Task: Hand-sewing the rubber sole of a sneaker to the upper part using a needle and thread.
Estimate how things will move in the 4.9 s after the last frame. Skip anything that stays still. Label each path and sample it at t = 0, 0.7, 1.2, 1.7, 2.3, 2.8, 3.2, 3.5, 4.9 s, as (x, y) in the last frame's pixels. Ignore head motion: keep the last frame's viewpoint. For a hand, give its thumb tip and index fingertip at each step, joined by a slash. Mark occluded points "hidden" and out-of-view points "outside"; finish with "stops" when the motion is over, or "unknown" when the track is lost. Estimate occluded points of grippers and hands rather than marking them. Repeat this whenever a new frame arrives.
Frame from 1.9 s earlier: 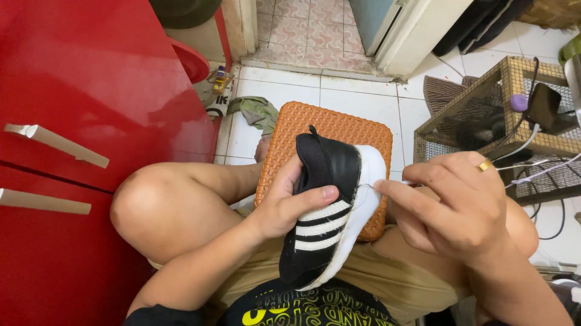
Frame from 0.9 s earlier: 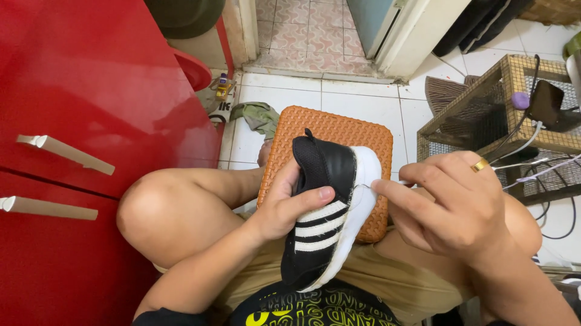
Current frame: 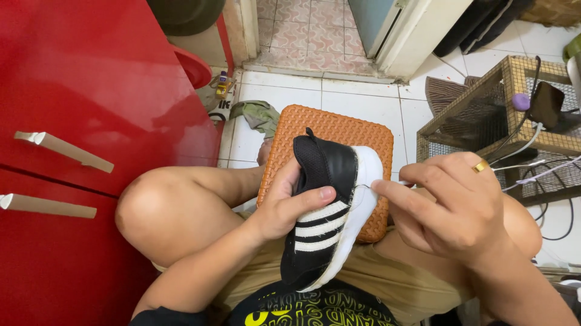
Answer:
black sneaker with white stripes and sole: (329, 208) (328, 208) (329, 207) (330, 209) (330, 209) (330, 209) (330, 207) (331, 207) (341, 220)
left hand: (329, 191)/(331, 169) (328, 192)/(331, 169) (329, 191)/(331, 169) (330, 191)/(332, 166) (331, 193)/(332, 167) (329, 192)/(332, 166) (330, 191)/(332, 166) (330, 190)/(332, 167) (335, 192)/(342, 173)
right hand: (389, 189)/(378, 183) (386, 190)/(376, 186) (386, 200)/(373, 191) (384, 203)/(376, 195) (399, 200)/(378, 194) (398, 196)/(377, 194) (393, 200)/(376, 195) (395, 197)/(379, 192) (385, 195)/(387, 192)

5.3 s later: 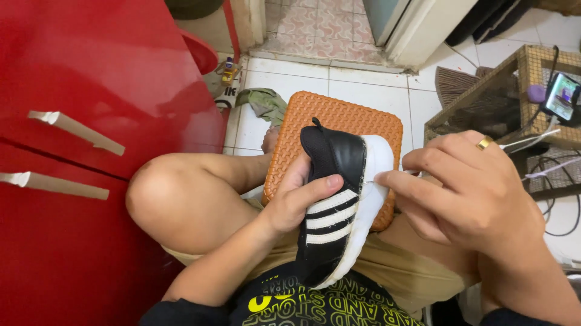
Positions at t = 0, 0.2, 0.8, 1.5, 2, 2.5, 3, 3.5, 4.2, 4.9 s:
black sneaker with white stripes and sole: (340, 203) (330, 196) (290, 170) (297, 162) (305, 158) stops
thin metal sewing needle tool: (406, 172) (397, 167) (323, 149) (331, 152) (331, 124) (328, 132) (357, 129) (330, 134) (358, 134) (358, 129)
left hand: (336, 179)/(341, 155) (324, 169)/(328, 145) (275, 132)/(292, 105) (294, 143)/(293, 109) (295, 126)/(300, 115) (290, 132)/(292, 117) (286, 140)/(291, 109) (290, 148)/(291, 119) (290, 152)/(288, 118) (288, 152)/(288, 121)
right hand: (391, 183)/(384, 173) (386, 173)/(374, 168) (360, 140)/(338, 139) (358, 126)/(347, 133) (355, 105)/(341, 114) (350, 120)/(338, 124) (348, 137)/(335, 135) (359, 125)/(337, 130) (356, 138)/(336, 140) (352, 136)/(334, 133)

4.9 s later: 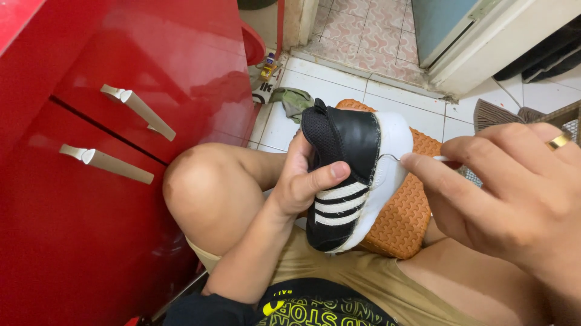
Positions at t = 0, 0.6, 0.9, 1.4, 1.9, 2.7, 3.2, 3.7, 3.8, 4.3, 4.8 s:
black sneaker with white stripes and sole: (355, 177) (353, 177) (353, 177) (353, 176) (353, 177) (352, 177) (352, 176) (353, 176) (354, 177) (423, 188) (523, 198)
thin metal sewing needle tool: (438, 158) (433, 167) (437, 164) (436, 161) (437, 160) (438, 164) (435, 166) (433, 170) hidden hidden hidden
left hand: (343, 165)/(345, 131) (343, 164)/(347, 131) (342, 163)/(347, 131) (341, 161)/(347, 129) (343, 163)/(348, 126) (343, 162)/(348, 128) (344, 162)/(349, 127) (344, 160)/(350, 130) (344, 161)/(350, 123) (415, 149)/(435, 141) (552, 146)/(545, 155)
right hand: (430, 165)/(407, 156) (421, 171)/(404, 165) (429, 166)/(408, 162) (422, 165)/(407, 160) (429, 166)/(406, 157) (426, 164)/(409, 163) (422, 165)/(406, 164) (423, 169)/(405, 167) (463, 154)/(420, 151) (467, 153)/(465, 116) outside

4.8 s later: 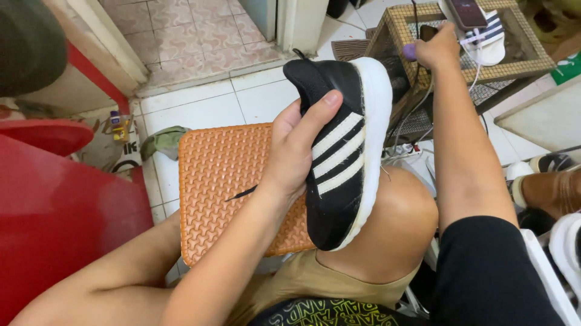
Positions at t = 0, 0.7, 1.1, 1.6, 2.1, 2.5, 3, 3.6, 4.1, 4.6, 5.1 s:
black sneaker with white stripes and sole: (345, 152) (355, 134) (344, 145) (329, 149) (280, 167) (215, 208) (196, 224) (199, 221) (197, 219) (182, 217) (217, 208)
small purple block: (410, 52) (410, 52) (410, 52) (410, 46) outside hidden (95, 294) (134, 266) (134, 304) (238, 178) hidden
left hand: (333, 98)/(339, 105) (353, 88)/(353, 102) (332, 98)/(339, 106) (312, 100)/(323, 104) (257, 115)/(272, 123) (183, 154)/(205, 159) (159, 178)/(183, 171) (165, 173)/(184, 180) (157, 171)/(180, 179) (145, 163)/(166, 175) (173, 184)/(184, 175)
right hand: (414, 43)/(442, 27) (479, 37)/(490, 42) (425, 63)/(441, 45) (415, 52)/(415, 46) outside (251, 74)/(238, 21) (225, 229)/(200, 243) (230, 219)/(199, 229) (262, 216)/(216, 239) (268, 160)/(262, 155) (235, 186)/(221, 191)

